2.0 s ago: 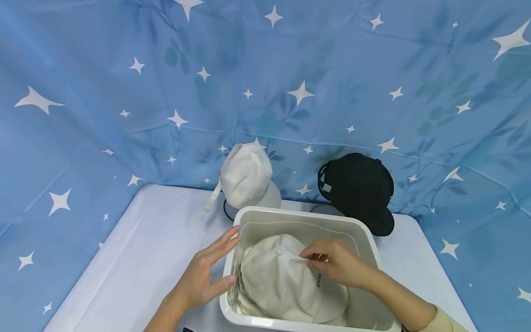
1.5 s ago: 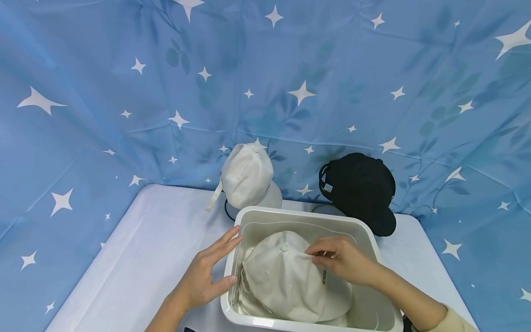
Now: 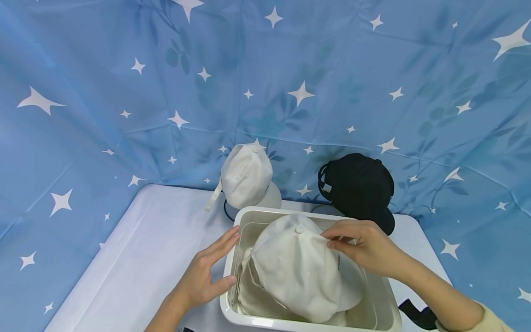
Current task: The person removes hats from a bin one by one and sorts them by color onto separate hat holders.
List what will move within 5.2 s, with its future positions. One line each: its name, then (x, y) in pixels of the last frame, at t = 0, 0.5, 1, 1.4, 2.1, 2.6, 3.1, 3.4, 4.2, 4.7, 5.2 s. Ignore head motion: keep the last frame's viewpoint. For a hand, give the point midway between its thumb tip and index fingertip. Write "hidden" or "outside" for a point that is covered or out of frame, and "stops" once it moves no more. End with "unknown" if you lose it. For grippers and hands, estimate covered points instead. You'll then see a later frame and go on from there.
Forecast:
white baseball cap: (303, 267) (306, 264) (311, 257) (312, 247) (302, 215) (295, 192) (287, 168) (277, 155) (257, 150) (249, 157) (251, 162)
right hand: (330, 244) (334, 237) (342, 229) (342, 218) (335, 189) (331, 166) (324, 140) (315, 128) (289, 127) (278, 136) (277, 141)

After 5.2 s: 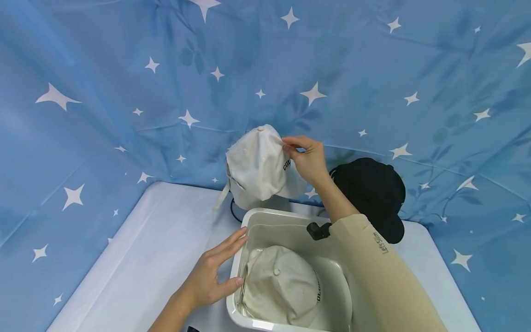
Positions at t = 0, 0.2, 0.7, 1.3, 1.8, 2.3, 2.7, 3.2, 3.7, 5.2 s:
white baseball cap: (261, 163) (261, 166) (257, 170) (255, 175) stops
right hand: (287, 143) (287, 146) (282, 151) (281, 161) (283, 166) (289, 158) (298, 157) (313, 164) (317, 182) (288, 253)

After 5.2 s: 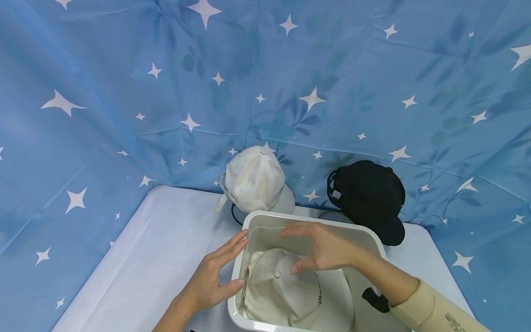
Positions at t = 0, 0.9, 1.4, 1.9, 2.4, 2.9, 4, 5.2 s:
white baseball cap: (293, 290) (293, 290) (293, 290) (292, 291) (292, 290) (293, 291) (295, 285) (306, 278)
right hand: (289, 255) (290, 270) (290, 278) (292, 282) (295, 282) (298, 281) (310, 270) (324, 256)

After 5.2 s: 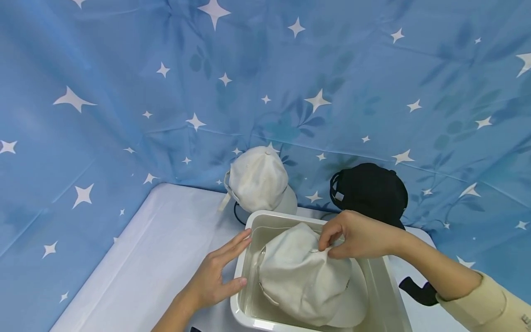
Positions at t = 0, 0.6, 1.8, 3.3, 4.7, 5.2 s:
white baseball cap: (310, 277) (317, 265) (307, 208) (264, 163) (262, 176) (262, 177)
right hand: (327, 256) (340, 241) (339, 181) (290, 138) (277, 149) (280, 151)

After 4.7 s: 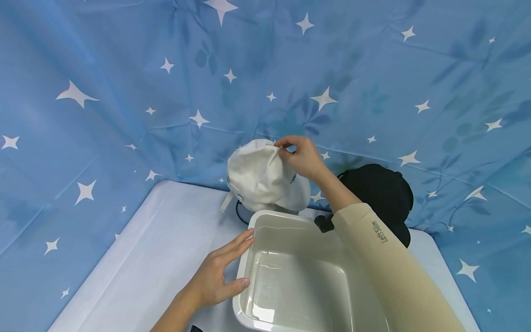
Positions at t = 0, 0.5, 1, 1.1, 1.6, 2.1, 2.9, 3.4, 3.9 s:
right hand: (281, 148) (284, 150) (289, 162) (290, 164) (292, 169) (297, 171) (296, 175) stops

